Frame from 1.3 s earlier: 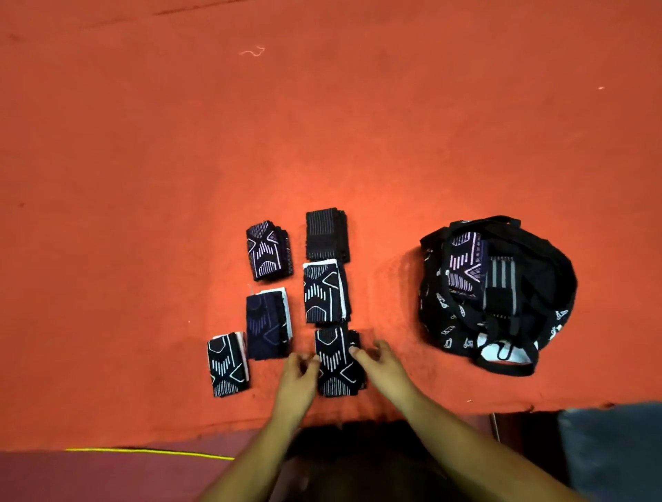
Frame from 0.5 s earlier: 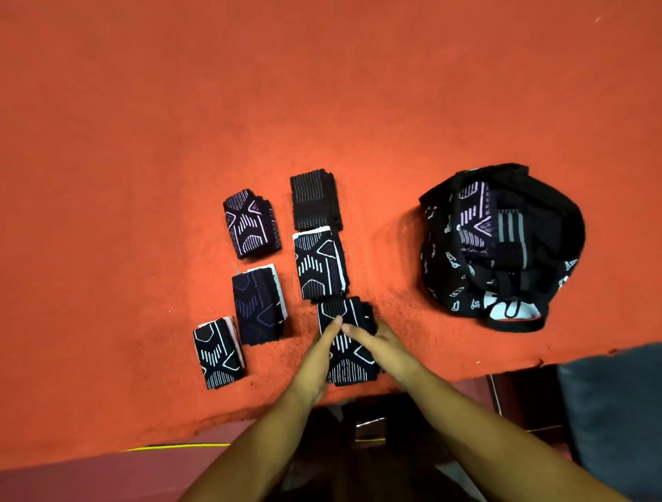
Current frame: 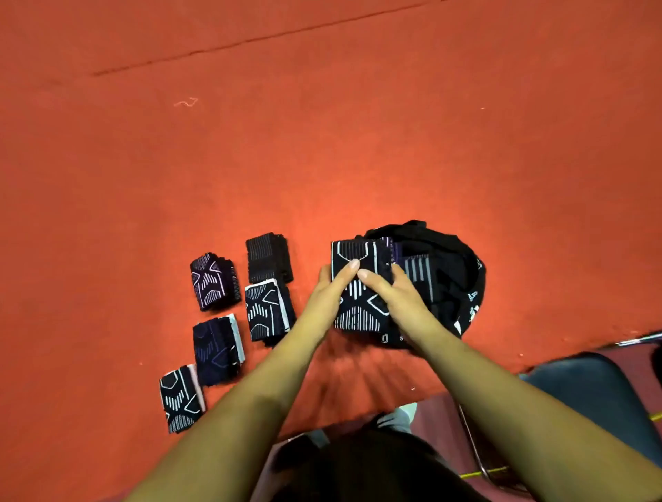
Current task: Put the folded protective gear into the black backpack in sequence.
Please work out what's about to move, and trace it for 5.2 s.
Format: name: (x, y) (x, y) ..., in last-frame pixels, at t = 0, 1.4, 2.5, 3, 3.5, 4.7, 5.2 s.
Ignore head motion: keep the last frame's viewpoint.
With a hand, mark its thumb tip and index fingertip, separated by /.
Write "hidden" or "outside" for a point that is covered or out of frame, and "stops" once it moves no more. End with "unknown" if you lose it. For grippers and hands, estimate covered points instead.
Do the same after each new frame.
black tote bag with white prints: (434, 282) (418, 289) (416, 296) stops
folded black sleeves with white pattern: (362, 285) (411, 267) (418, 261) stops
stack of black patterned and white sleeves: (268, 309) (268, 309) (270, 310) (277, 315) (277, 315) (442, 263) (458, 259)
left hand: (362, 261)/(349, 262) (368, 275)/(373, 267) (258, 290)/(254, 294) (262, 306)/(259, 302) (263, 292)/(271, 302) (449, 236)/(429, 235) (429, 267)/(422, 245)
right hand: (358, 273)/(360, 265) (412, 257)/(416, 264) (282, 282)/(301, 275) (257, 300)/(261, 303) (262, 305)/(266, 311) (448, 253)/(440, 245) (465, 249)/(451, 256)

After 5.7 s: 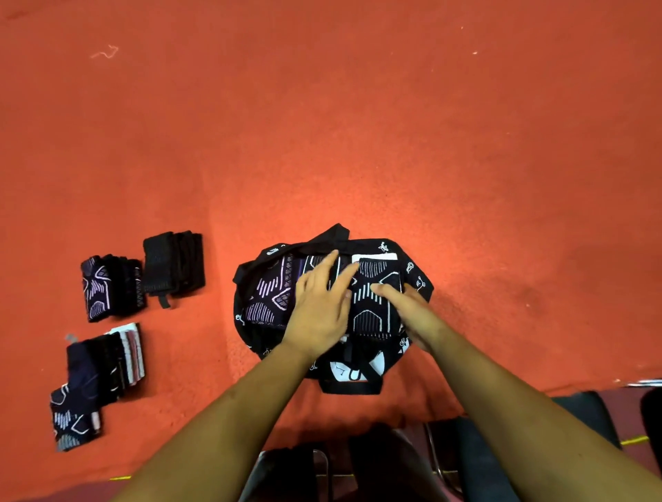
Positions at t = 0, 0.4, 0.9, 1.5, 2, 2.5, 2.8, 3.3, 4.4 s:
black tote bag with white prints: (333, 311) (333, 311) (328, 309) (331, 308) (330, 307) (331, 305) (334, 305) (339, 308) (365, 315)
stack of black patterned and white sleeves: (375, 296) (375, 298) (376, 303) (376, 303) (376, 303) (376, 303) (376, 303) (380, 302) (387, 308)
left hand: (347, 291)/(355, 262) (367, 307)/(373, 271) (395, 322)/(401, 283) (390, 333)/(398, 292) (396, 335)/(399, 292) (390, 339)/(397, 296) (389, 334)/(395, 292) (366, 311)/(371, 290) (250, 304)/(250, 327)
right hand: (370, 287)/(369, 281) (379, 278)/(371, 282) (409, 311)/(401, 312) (433, 312)/(433, 319) (423, 315)/(415, 323) (426, 308)/(430, 292) (455, 288)/(443, 288) (395, 307)/(396, 303) (391, 293)/(401, 304)

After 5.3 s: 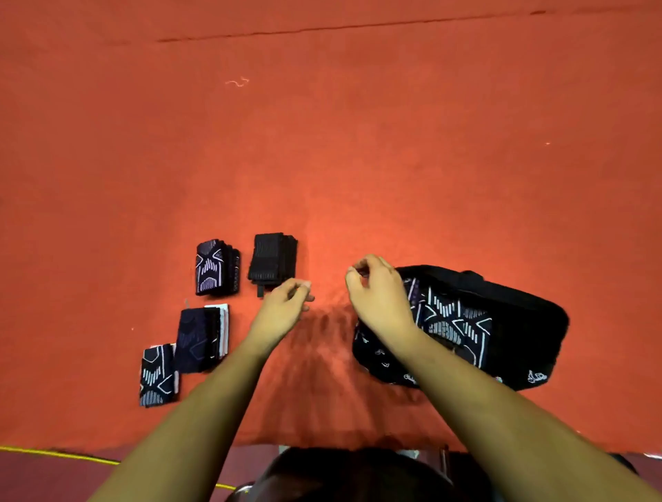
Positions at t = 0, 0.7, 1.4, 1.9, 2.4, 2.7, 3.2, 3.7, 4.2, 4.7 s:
navy-topped stack of folded sleeves: (202, 337) (202, 338) (220, 340) (367, 335) (518, 354) (502, 343) (492, 330) (490, 333) (498, 333) (498, 333)
left hand: (307, 283)/(313, 291) (188, 306)/(193, 317) (213, 316)/(230, 321) (371, 309)/(363, 292) (456, 323)/(458, 302) (447, 338)/(450, 309) (443, 340)/(447, 312) (444, 342)/(450, 312) (365, 259)/(366, 246) (262, 247)/(252, 252)
right hand: (352, 271)/(354, 273) (193, 325)/(207, 323) (209, 322)/(213, 324) (364, 319)/(364, 304) (522, 339)/(512, 336) (501, 330)/(487, 333) (493, 315)/(496, 317) (488, 317)/(501, 318) (417, 239)/(427, 224) (282, 248)/(300, 256)

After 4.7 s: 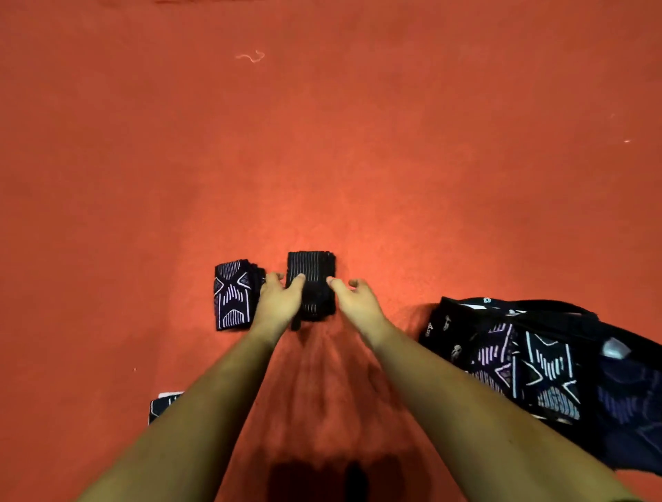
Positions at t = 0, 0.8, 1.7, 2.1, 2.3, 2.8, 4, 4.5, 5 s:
black tote bag with white prints: (553, 373) (553, 373) (553, 373) (529, 378) (531, 380) (527, 379) (505, 361) (510, 334) (510, 334)
folded black wraps with grey stripes: (311, 284) (314, 306) (574, 393) (502, 370) (498, 382) (493, 372) (499, 380) (518, 365) (518, 365)
stack of black patterned and pink sleeves: (163, 407) (163, 407) (163, 407) (163, 407) (163, 407) (163, 407) (163, 407) (163, 407) (179, 427)
left hand: (300, 275)/(283, 278) (310, 302)/(324, 304) (537, 347)/(528, 341) (459, 343)/(461, 347) (466, 344)/(469, 338) (465, 359)/(481, 364) (464, 384)/(474, 401) (376, 356)/(384, 371) (152, 437)/(136, 436)
right hand: (329, 278)/(346, 284) (316, 308)/(326, 308) (627, 380)/(600, 369) (532, 362)/(517, 358) (521, 370)/(513, 364) (515, 347)/(514, 340) (490, 400)/(506, 354) (486, 356)/(476, 330) (240, 344)/(271, 337)

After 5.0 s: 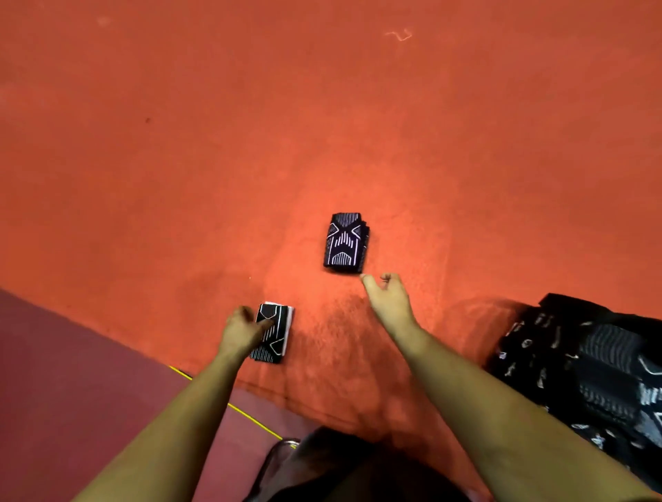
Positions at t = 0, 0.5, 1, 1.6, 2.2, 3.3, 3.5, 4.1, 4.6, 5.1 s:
black tote bag with white prints: (584, 373) (584, 373) (584, 373) (584, 373) (584, 373) (584, 373) (584, 373) (584, 373) (528, 358) (531, 354)
folded black sleeves with purple pattern: (345, 243) (346, 243) (345, 249) (397, 268) outside outside outside outside outside outside
stack of black patterned and pink sleeves: (272, 332) (276, 338) (275, 304) (327, 274) (609, 364) (656, 393) outside outside stops
left hand: (271, 324)/(258, 320) (280, 337)/(260, 334) (279, 299)/(276, 292) (335, 267)/(332, 256) (649, 355)/(657, 358) outside outside outside outside outside
right hand: (358, 275)/(376, 280) (337, 234)/(363, 251) (333, 246)/(347, 254) (386, 270)/(396, 257) outside outside outside outside outside outside

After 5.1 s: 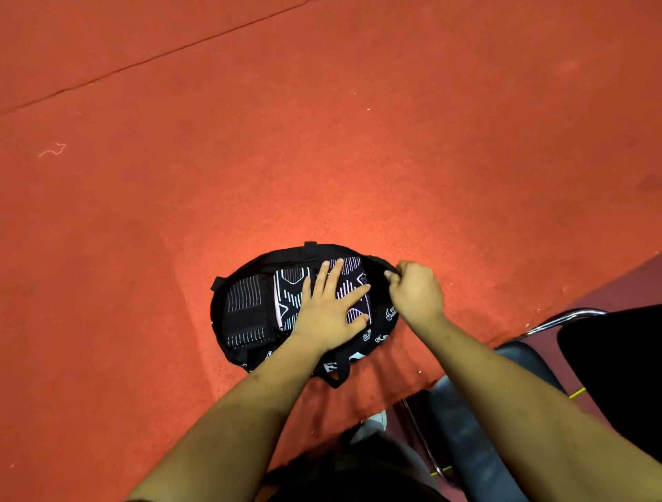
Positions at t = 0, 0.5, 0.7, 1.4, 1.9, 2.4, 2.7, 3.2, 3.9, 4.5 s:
black tote bag with white prints: (305, 312) (299, 310) (290, 312) (298, 318) (294, 317) (298, 320) (306, 320) (309, 326) (296, 326) (465, 415)
left hand: (366, 315)/(366, 282) (364, 310)/(363, 279) (362, 306)/(360, 276) (211, 329)/(208, 331) (151, 328)/(167, 324) (180, 333)/(177, 316) (183, 343)/(189, 331) (170, 350)/(164, 344) (157, 288)/(153, 282) (368, 271)/(380, 272)
right hand: (392, 273)/(396, 285) (399, 268)/(401, 280) (375, 292)/(360, 277) (345, 309)/(346, 293) (409, 273)/(389, 251) (385, 293)/(385, 295) (401, 349)/(394, 304) (425, 301)/(433, 301) (441, 320)/(443, 302) outside

